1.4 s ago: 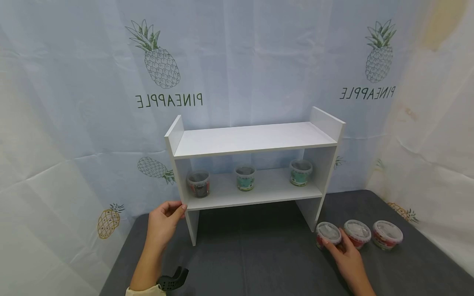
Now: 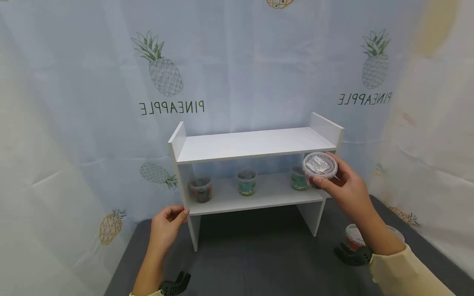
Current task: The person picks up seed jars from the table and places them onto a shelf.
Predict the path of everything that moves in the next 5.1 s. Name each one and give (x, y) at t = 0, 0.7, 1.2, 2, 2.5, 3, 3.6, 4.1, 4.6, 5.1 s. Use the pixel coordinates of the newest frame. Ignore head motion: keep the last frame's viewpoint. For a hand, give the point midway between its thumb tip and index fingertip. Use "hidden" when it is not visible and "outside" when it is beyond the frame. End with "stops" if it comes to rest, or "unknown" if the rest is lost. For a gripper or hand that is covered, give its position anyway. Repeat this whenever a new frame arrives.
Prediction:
clear lidded seed jar with red and black label: (319, 169) (308, 138) (310, 132) (307, 126) stops
clear lidded seed jar with red and green label: (395, 238) (395, 238) (395, 238) (395, 238) (395, 238) (395, 238) (395, 238) (395, 238) (395, 238) (384, 238)
right hand: (322, 167) (311, 130) (312, 122) (312, 116) (313, 116) (317, 117) (348, 154) (378, 214) (371, 233) (386, 232)

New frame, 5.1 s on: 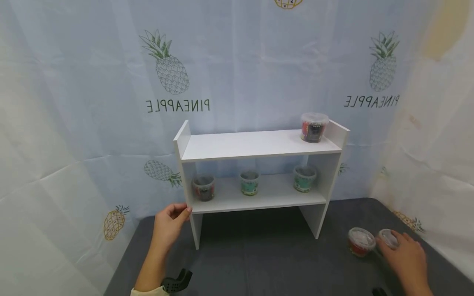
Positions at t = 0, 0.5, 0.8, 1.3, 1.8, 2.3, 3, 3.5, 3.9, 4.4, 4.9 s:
clear lidded seed jar with red and green label: (390, 243) (391, 243) (391, 242) (391, 241) (391, 242) (393, 243) (393, 243) (392, 243) (392, 243) (392, 243) (398, 247)
right hand: (391, 237) (390, 238) (389, 239) (390, 239) (394, 236) (403, 238) (398, 240) (398, 240) (399, 241) (401, 242) (405, 244)

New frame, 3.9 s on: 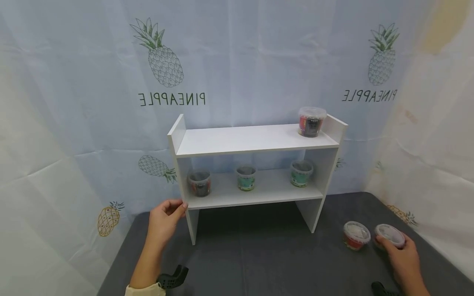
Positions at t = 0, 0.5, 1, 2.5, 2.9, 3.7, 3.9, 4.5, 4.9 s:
clear lidded seed jar with red and green label: (388, 238) (389, 238) (391, 241) (264, 127) (253, 126) stops
right hand: (394, 236) (396, 236) (399, 238) (263, 119) (251, 116) stops

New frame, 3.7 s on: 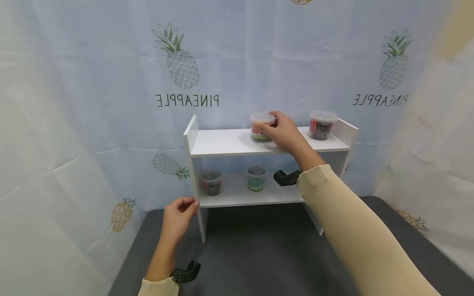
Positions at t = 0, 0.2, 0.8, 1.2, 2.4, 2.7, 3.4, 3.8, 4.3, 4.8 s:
right hand: (263, 117) (263, 117) (262, 117) (262, 116) (334, 170) (383, 210) (380, 239) (371, 235) (363, 239) (360, 238)

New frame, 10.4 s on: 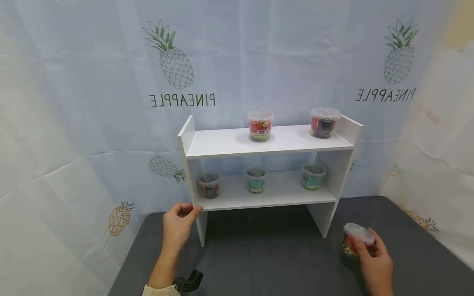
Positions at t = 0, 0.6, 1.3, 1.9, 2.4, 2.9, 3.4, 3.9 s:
clear lidded seed jar with red and green label: (357, 240) (362, 234) (320, 178) (225, 142) (207, 133) (200, 130) stops
right hand: (367, 234) (374, 231) (326, 178) (225, 134) (204, 119) (199, 114) (258, 171) (307, 212)

